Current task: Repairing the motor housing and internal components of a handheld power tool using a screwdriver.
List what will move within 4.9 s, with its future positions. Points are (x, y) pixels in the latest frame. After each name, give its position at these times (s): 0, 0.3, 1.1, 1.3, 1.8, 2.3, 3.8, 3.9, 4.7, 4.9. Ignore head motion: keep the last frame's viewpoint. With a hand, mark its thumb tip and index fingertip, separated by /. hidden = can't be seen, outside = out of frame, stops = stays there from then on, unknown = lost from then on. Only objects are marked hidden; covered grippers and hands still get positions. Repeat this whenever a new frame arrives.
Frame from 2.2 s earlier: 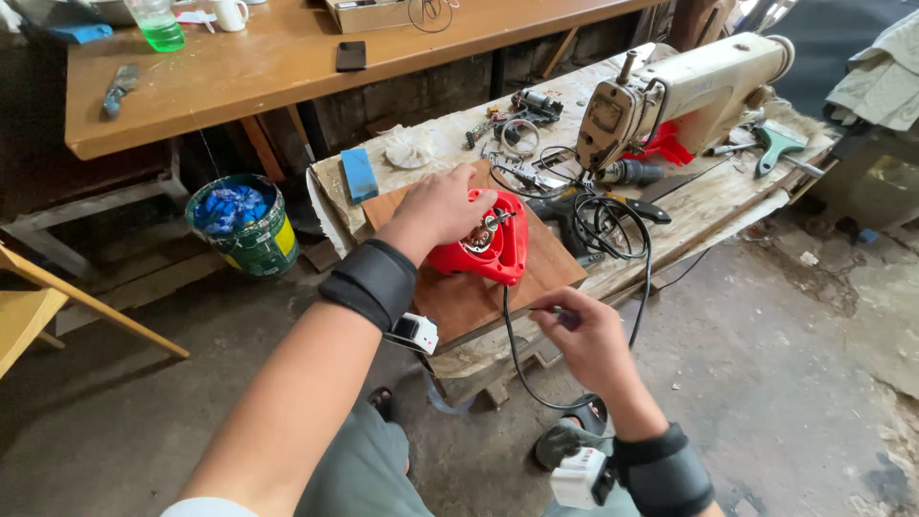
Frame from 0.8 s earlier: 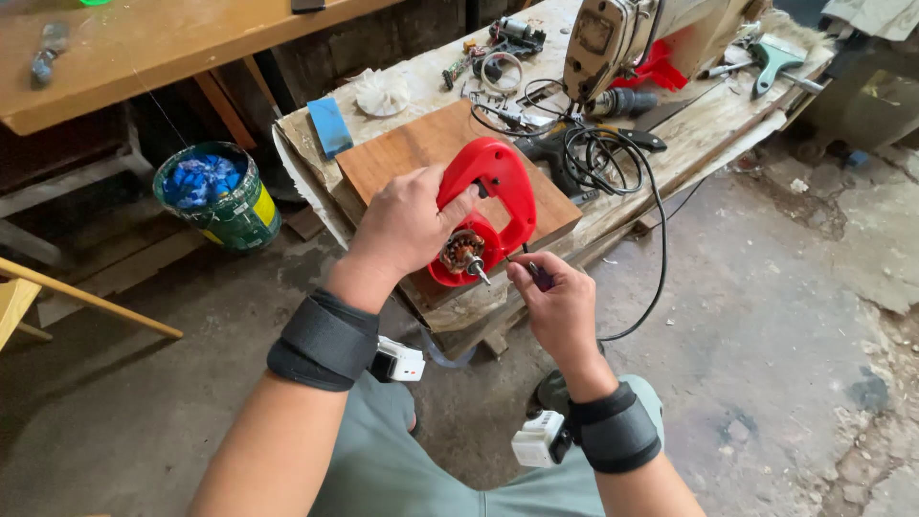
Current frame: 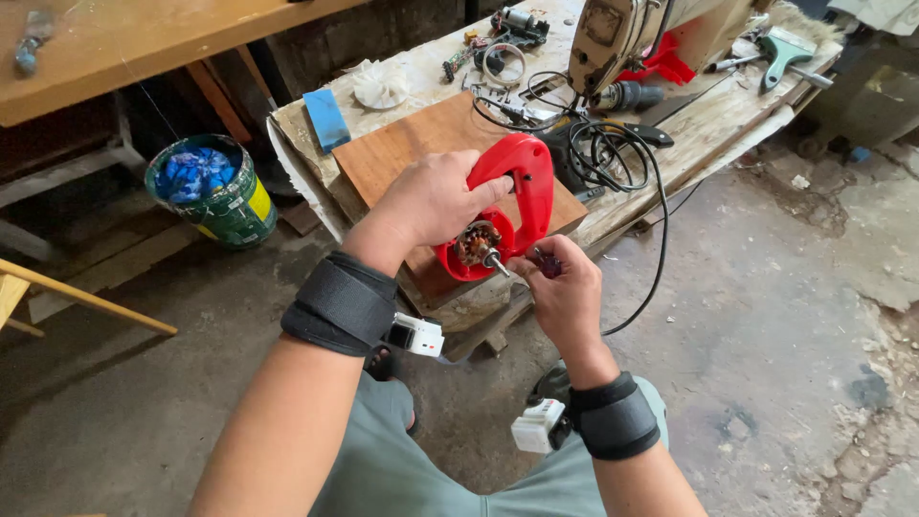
red power tool housing with motor: (501, 207) (497, 204) (500, 206) (501, 208) (511, 210) (509, 206) (520, 202) stops
red and clear handled screwdriver: (546, 263) (540, 274) (541, 268) (544, 265) (537, 266) (536, 271) (553, 298) (543, 303) (533, 287) (531, 289)
left hand: (507, 182)/(489, 180) (504, 174)/(489, 181) (508, 175)/(489, 183) (513, 185)/(493, 183) (515, 195)/(491, 183) (516, 187)/(497, 171) (520, 195)/(497, 168) stops
right hand: (514, 258)/(530, 256) (513, 266)/(521, 258) (513, 265)/(523, 257) (513, 263)/(523, 260) (504, 267)/(519, 259) (512, 262)/(517, 260) (538, 302)/(541, 273) (532, 308)/(540, 265) (521, 293)/(537, 266) (521, 294)/(536, 268)

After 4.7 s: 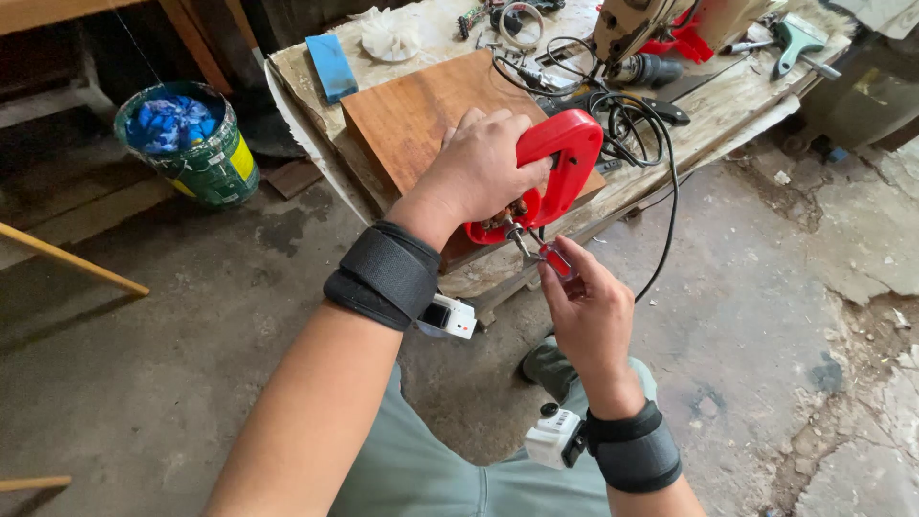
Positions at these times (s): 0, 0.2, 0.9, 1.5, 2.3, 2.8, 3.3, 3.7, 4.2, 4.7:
right hand: (543, 266)/(560, 239) (543, 266)/(559, 240) (541, 257)/(561, 249) (551, 269)/(568, 251) (542, 247)/(571, 233) (544, 258)/(553, 254) (541, 265)/(560, 249) (541, 263)/(561, 244) (554, 252)/(554, 254) (549, 263)/(567, 241)

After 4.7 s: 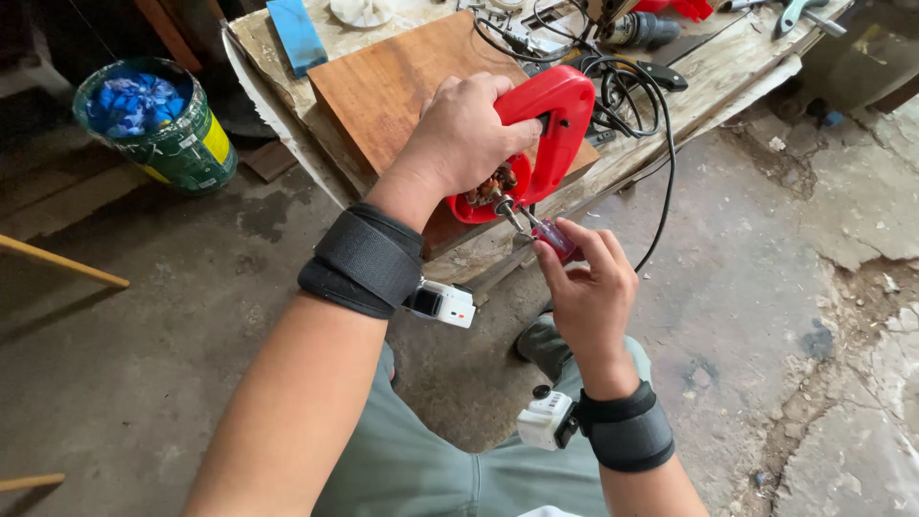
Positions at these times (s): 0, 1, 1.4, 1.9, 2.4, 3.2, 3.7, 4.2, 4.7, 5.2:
right hand: (538, 243)/(557, 220) (553, 225)/(546, 234) (553, 245)/(575, 225) (546, 245)/(568, 225) (551, 241)/(567, 232) (541, 239)/(558, 233) (550, 239)/(571, 223) (544, 239)/(566, 222) (562, 224)/(552, 235) (545, 243)/(563, 228)

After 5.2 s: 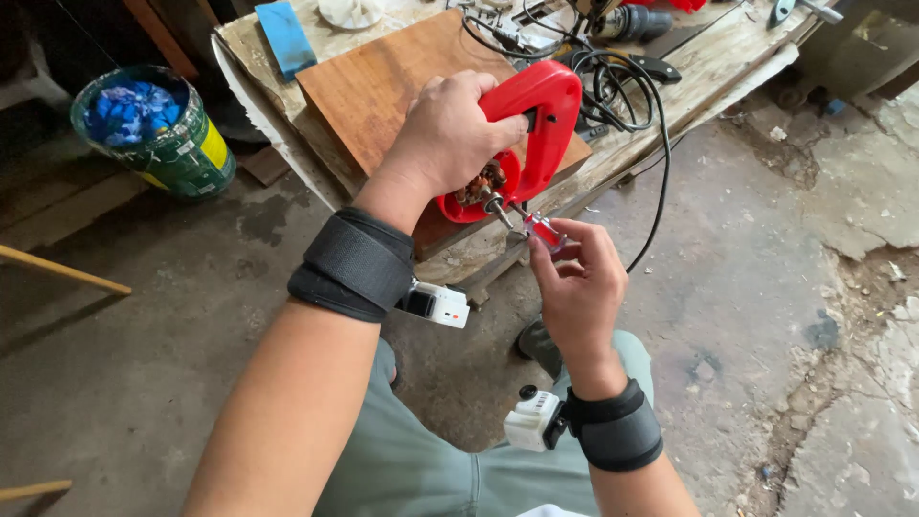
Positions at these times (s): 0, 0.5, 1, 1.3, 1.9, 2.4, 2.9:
red power tool housing with motor: (526, 138) (556, 126) (492, 122) (527, 134) (515, 126) (539, 122) (544, 124)
red and clear handled screwdriver: (543, 231) (570, 224) (525, 221) (545, 226) (547, 225) (574, 226) (563, 224)
left hand: (524, 120)/(504, 109) (566, 119)/(535, 120) (500, 117)/(475, 117) (535, 123)/(520, 93) (531, 116)/(512, 99) (547, 104)/(524, 102) (549, 104)/(530, 98)
right hand: (533, 240)/(551, 224) (560, 235)/(577, 217) (541, 233)/(540, 207) (534, 235)/(554, 217) (534, 226)/(554, 210) (562, 230)/(582, 210) (555, 235)/(572, 205)

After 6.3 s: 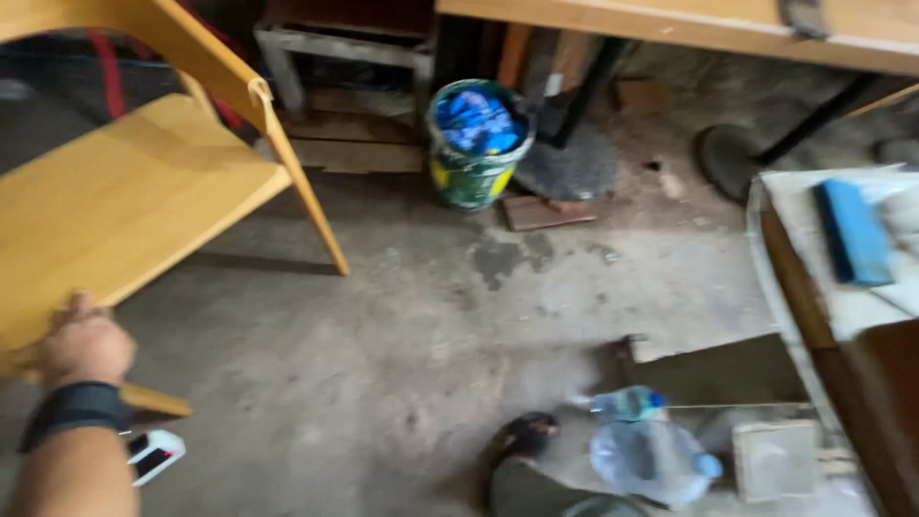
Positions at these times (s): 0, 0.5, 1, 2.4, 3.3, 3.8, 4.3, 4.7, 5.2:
light wooden chair: (122, 201) outside stops
left hand: (104, 329)/(97, 308) (198, 352)/(202, 333) outside outside outside outside outside outside outside

